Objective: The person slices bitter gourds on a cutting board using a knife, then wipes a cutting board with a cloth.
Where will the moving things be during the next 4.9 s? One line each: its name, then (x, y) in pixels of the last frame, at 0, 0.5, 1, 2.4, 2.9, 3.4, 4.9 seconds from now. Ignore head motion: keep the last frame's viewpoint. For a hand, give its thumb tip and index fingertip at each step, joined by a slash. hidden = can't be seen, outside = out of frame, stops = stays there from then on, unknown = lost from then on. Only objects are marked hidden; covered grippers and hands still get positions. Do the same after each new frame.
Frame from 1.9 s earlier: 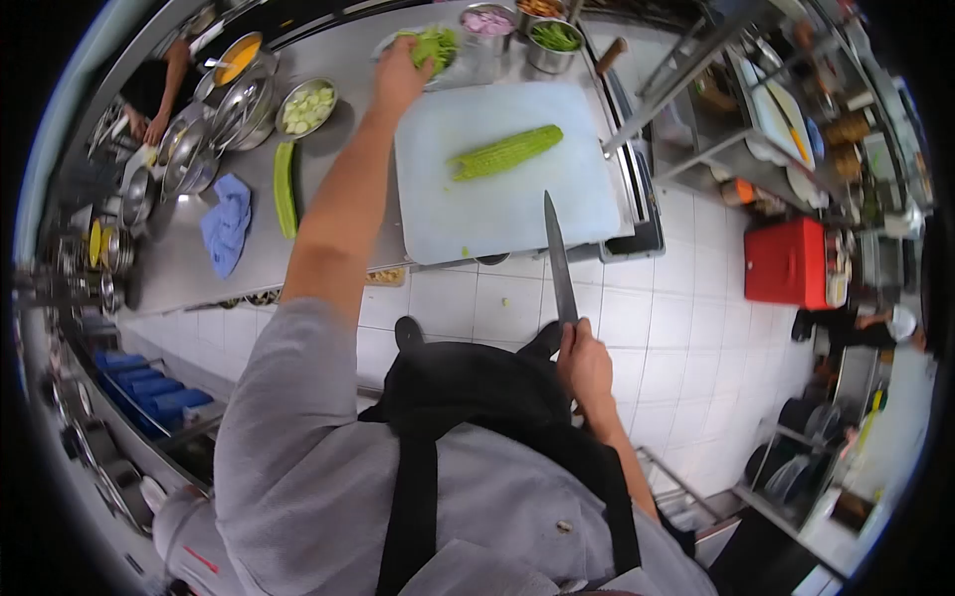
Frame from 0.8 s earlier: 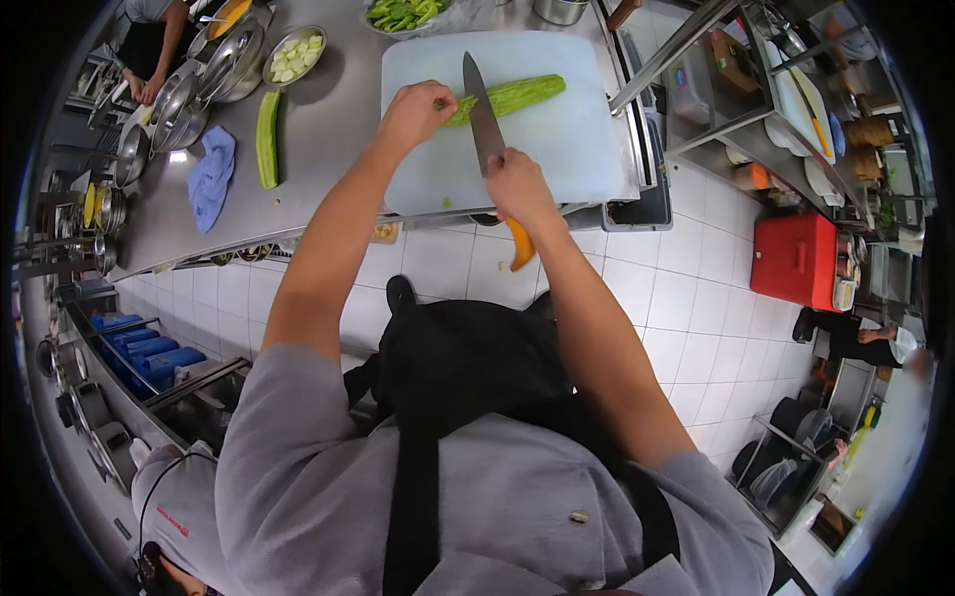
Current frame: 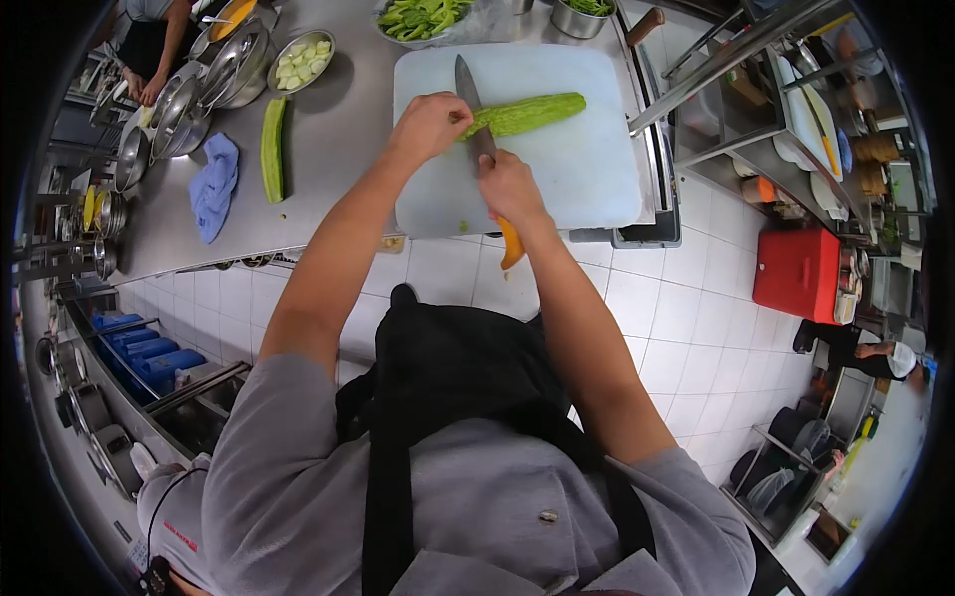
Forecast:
chef's knife with orange handle: (482, 142) (580, 274) (574, 166) (526, 249) (641, 252) (631, 246) (505, 211)
left hand: (467, 123)/(465, 119) (460, 127)/(459, 100) (485, 134)/(485, 120) (487, 132)/(487, 111) (473, 122)/(458, 99) (457, 14)/outside (495, 112)/(498, 97)
right hand: (486, 154)/(487, 178) (588, 334)/(597, 343) (578, 199)/(572, 218) (544, 274)/(552, 289) (655, 298)/(659, 300) (644, 277)/(648, 289) (515, 231)/(516, 252)

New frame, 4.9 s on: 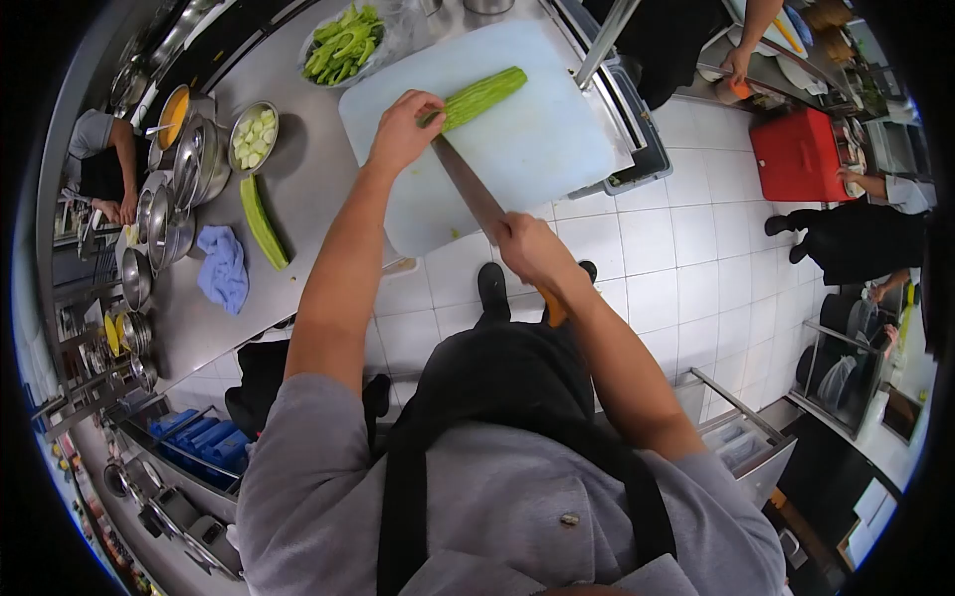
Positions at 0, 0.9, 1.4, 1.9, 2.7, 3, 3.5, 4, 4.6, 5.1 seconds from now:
chef's knife with orange handle: (483, 209) (488, 83) (485, 124) (477, 141) (535, 266) (551, 221) (497, 91) (493, 165) (518, 244) (545, 153)
curved bitter gourd slice: hidden hidden hidden hidden hidden hidden hidden hidden (446, 110) (364, 51)
left hand: (442, 119)/(440, 104) (452, 114)/(449, 99) (456, 111)/(452, 102) (454, 111)/(449, 100) (434, 128)/(426, 98) (359, 40)/(344, 16) (460, 113)/(458, 101) (462, 114)/(458, 101) (455, 116)/(452, 96) (384, 60)/(373, 44)
right hand: (499, 224)/(507, 241) (494, 102)/(496, 125) (493, 138)/(496, 161) (487, 155)/(493, 177) (559, 287)/(567, 300) (569, 247)/(576, 269) (504, 107)/(502, 128) (504, 182)/(506, 205) (542, 266)/(548, 283) (553, 175)/(555, 200)

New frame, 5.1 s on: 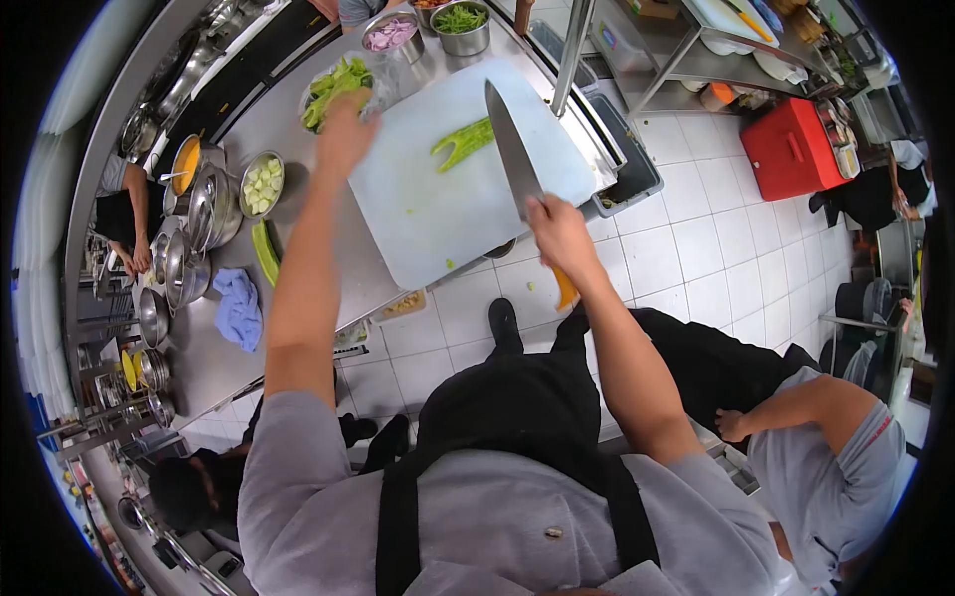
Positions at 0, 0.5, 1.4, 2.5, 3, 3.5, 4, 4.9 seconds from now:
chef's knife with orange handle: (522, 179) (486, 140) (491, 233) (514, 282) (498, 129) (493, 122) (492, 119) (495, 191)
green bitter gourd half: (466, 142) (469, 138) (473, 137) (475, 137) (472, 138) (471, 140) (470, 139) (484, 133)
curved bitter gourd slice: (355, 101) (377, 134) (377, 134) (334, 79) hidden hidden hidden hidden
left hand: (372, 108)/(362, 94) (455, 156)/(449, 142) (452, 156)/(446, 135) (349, 83)/(342, 92) (468, 146)/(463, 133) stops
right hand: (532, 198)/(537, 222) (489, 151)/(495, 174) (502, 245)/(512, 270) (537, 304)/(549, 324) (502, 143)/(510, 163) (498, 137)/(504, 154) (496, 134)/(502, 151) (505, 206)/(512, 226)

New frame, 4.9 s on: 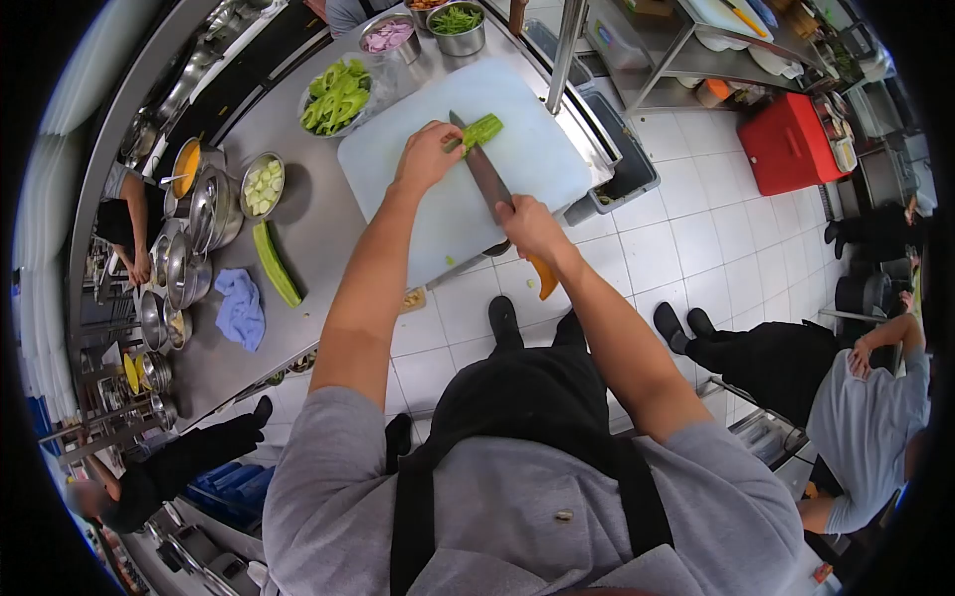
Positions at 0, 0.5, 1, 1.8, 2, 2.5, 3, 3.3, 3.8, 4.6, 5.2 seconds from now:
chef's knife with orange handle: (492, 188) (508, 239) (527, 269) (513, 146) (508, 149) (513, 204) (545, 286) (574, 282) (560, 203) (531, 186) (570, 274)
green bitter gourd half: (480, 131) (488, 163) (489, 164) (488, 164) (488, 165) (497, 160) (499, 168) (502, 169) (502, 169) (503, 167) (487, 165)
curved bitter gourd slice: hidden hidden hidden hidden hidden hidden (476, 167) (408, 128) (407, 122) (406, 114) (406, 114)
left hand: (463, 148)/(459, 137) (466, 173)/(451, 156) (437, 173)/(420, 156) (480, 174)/(476, 161) (480, 175)/(476, 163) (482, 176)/(477, 165) (479, 179)/(471, 150) (416, 139)/(407, 117) (417, 131)/(412, 120) (498, 177)/(494, 166) (486, 170)/(475, 153)
right hand: (502, 202)/(510, 222) (521, 260)/(527, 273) (546, 298)/(555, 307) (518, 159)/(522, 180) (515, 162)/(519, 183) (523, 218)/(528, 239) (567, 311)/(574, 321) (592, 309)/(598, 325) (568, 224)/(571, 248) (540, 196)/(543, 216) (593, 294)/(600, 302)

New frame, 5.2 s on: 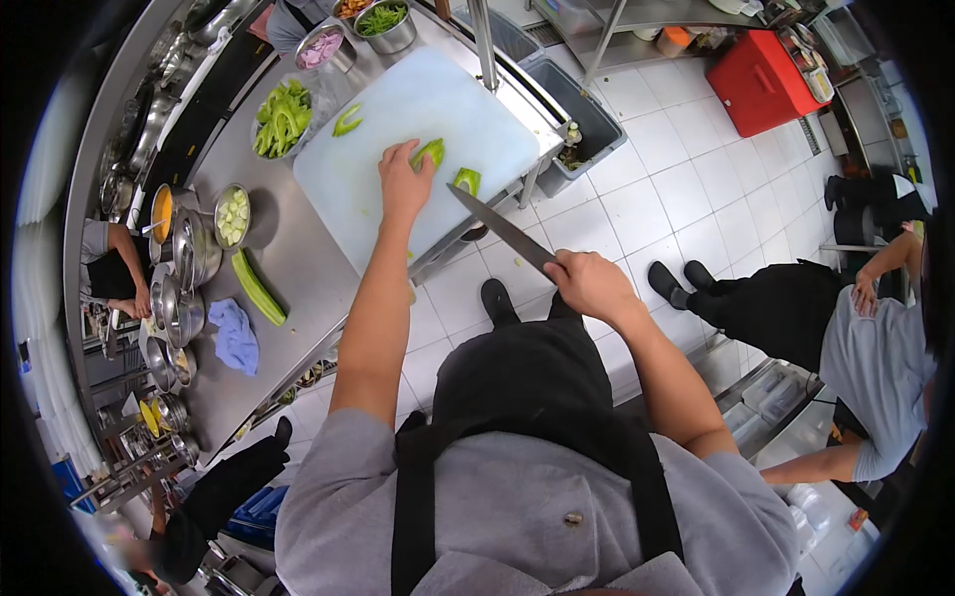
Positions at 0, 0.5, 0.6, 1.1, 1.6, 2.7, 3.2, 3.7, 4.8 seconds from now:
chef's knife with orange handle: (525, 247) (531, 190) (526, 188) (492, 228) (436, 205) (444, 159) (481, 200) (517, 200) (383, 160)
green bitter gourd half: (430, 153) (439, 166) (437, 159) (359, 130) (385, 140) hidden hidden hidden hidden
green bitter gourd half: (255, 289) (255, 289) (255, 289) (255, 289) (255, 289) (255, 289) (301, 283) (392, 151) (414, 147)
left hand: (430, 159)/(416, 144) (459, 182)/(433, 152) (470, 184)/(442, 152) (389, 131)/(354, 111) (404, 134)/(374, 131) (235, 178)/(222, 179) (291, 291)/(308, 284) (348, 184)/(332, 168) (364, 198)/(362, 193)
right hand: (551, 264)/(564, 270) (544, 213)/(554, 232) (540, 210)/(550, 230) (506, 245)/(515, 265) (448, 218)/(462, 237) (456, 177)/(475, 192) (495, 224)/(508, 237) (526, 225)/(539, 238) (390, 174)/(403, 190)

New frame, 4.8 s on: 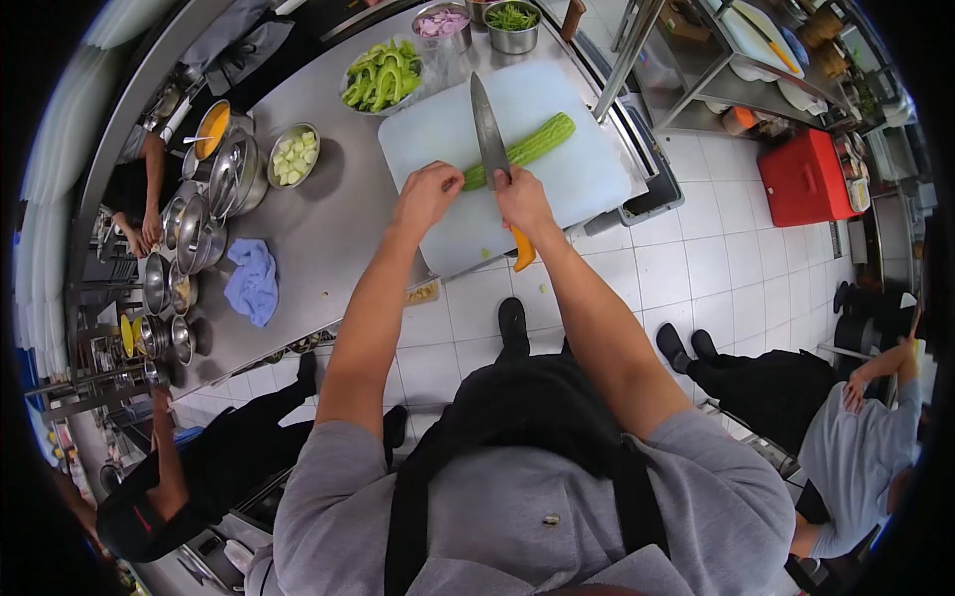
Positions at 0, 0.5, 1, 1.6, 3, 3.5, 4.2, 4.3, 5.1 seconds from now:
chef's knife with orange handle: (494, 153) (494, 207) (524, 284) (581, 264) (509, 190) (518, 255) (571, 270) (573, 260) (522, 162)
green bitter gourd half: (519, 152) (521, 153) (515, 155) (519, 153) (531, 146) (528, 148) (530, 148) (530, 148) (541, 144)
curved bitter gourd slice: hidden hidden hidden hidden hidden (472, 178) (369, 73) (363, 74) (373, 133)
left hand: (458, 183)/(457, 178) (460, 182)/(458, 176) (460, 196)/(456, 177) (397, 135)/(394, 136) (476, 184)/(475, 171) (473, 182)/(472, 167) (365, 74)/(363, 69) (370, 75)/(364, 66) (489, 178)/(488, 167)
right hand: (498, 170)/(502, 190) (502, 226)/(511, 245) (548, 307)/(557, 314) (598, 293)/(606, 304) (518, 205)/(521, 227) (534, 276)/(540, 287) (594, 293)/(600, 310) (596, 288)/(602, 306) (529, 175)/(531, 194)

